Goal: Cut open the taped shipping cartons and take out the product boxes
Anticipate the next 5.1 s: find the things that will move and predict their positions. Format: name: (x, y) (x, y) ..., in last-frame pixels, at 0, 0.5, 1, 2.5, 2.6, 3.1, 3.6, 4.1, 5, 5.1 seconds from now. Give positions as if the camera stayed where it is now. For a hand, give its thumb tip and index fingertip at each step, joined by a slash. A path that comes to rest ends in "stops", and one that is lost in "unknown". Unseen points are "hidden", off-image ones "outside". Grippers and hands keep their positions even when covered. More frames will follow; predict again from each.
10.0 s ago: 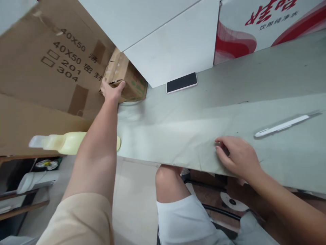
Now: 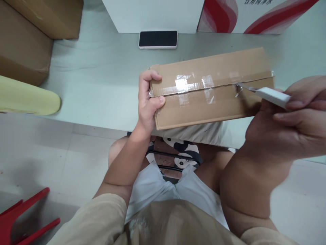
taped brown shipping carton with green print: (210, 89) (210, 89) (212, 89) (208, 87) (211, 87) (215, 90) (209, 101) (218, 99) (227, 87) (220, 86)
white utility knife: (285, 93) (299, 92) (310, 91) hidden hidden hidden hidden hidden hidden hidden
left hand: (160, 98)/(158, 81) (160, 98)/(159, 82) (163, 101)/(159, 81) (152, 74)/(136, 75) (149, 74)/(139, 78) (139, 87)/(156, 70) (156, 108)/(173, 101) (160, 89)/(158, 79) (191, 97)/(175, 108) unknown

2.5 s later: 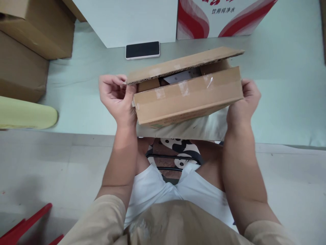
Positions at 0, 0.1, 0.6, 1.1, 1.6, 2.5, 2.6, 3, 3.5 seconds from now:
taped brown shipping carton with green print: (186, 88) (187, 88) (181, 91) (179, 100) (184, 98) (187, 87) (186, 87) (173, 85) (185, 84)
left hand: (131, 83)/(119, 85) (129, 83)/(122, 87) (118, 95)/(134, 79) (132, 110)/(153, 104) (137, 94)/(135, 86) (158, 99)/(155, 110) unknown
right hand: (228, 89)/(232, 86) (236, 87)/(236, 81) (248, 107)/(229, 104) (230, 106)/(192, 109) (253, 109)/(200, 113) (265, 103)/(219, 111) (260, 102)/(220, 110) (252, 99)/(220, 106) (249, 100)/(220, 104)

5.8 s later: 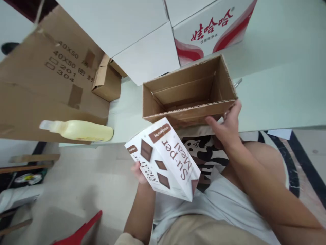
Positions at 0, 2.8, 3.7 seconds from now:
taped brown shipping carton with green print: (187, 92) (157, 88) (157, 88)
white Super Meal product box: (164, 160) (249, 61) (212, 37)
left hand: (137, 159)/(151, 143) (202, 125)/(201, 131) (203, 128)/(203, 133)
right hand: (205, 119)/(225, 96) (296, 70)/outside unknown

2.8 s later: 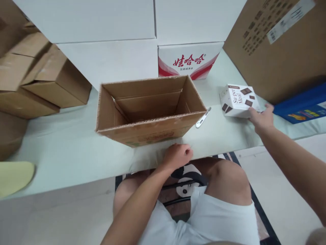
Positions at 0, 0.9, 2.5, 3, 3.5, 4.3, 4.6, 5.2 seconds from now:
taped brown shipping carton with green print: (150, 112) (150, 112) (247, 103) (221, 73) (175, 86) stops
white Super Meal product box: (239, 101) (209, 71) (209, 71) (209, 71) hidden hidden hidden hidden
plain brown shipping carton: (23, 88) (23, 88) (23, 88) (23, 88) (23, 88) (23, 88) (7, 89) (26, 131)
left hand: (192, 151)/(190, 157) (193, 153)/(192, 158) (188, 154)/(188, 158) (189, 148)/(190, 152) (188, 146)/(189, 150) (162, 146)/(168, 146) (143, 149)/(152, 144) (150, 146)/(155, 149)

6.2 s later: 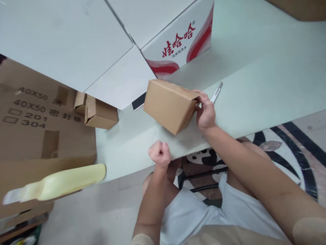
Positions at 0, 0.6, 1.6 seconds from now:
plain brown shipping carton: (171, 105) (179, 123) (173, 123)
left hand: (165, 143)/(162, 156) (142, 130)/(145, 116) (145, 133)/(139, 124)
right hand: (206, 97)/(189, 91) (224, 94)/(200, 116) (189, 114)/(201, 116)

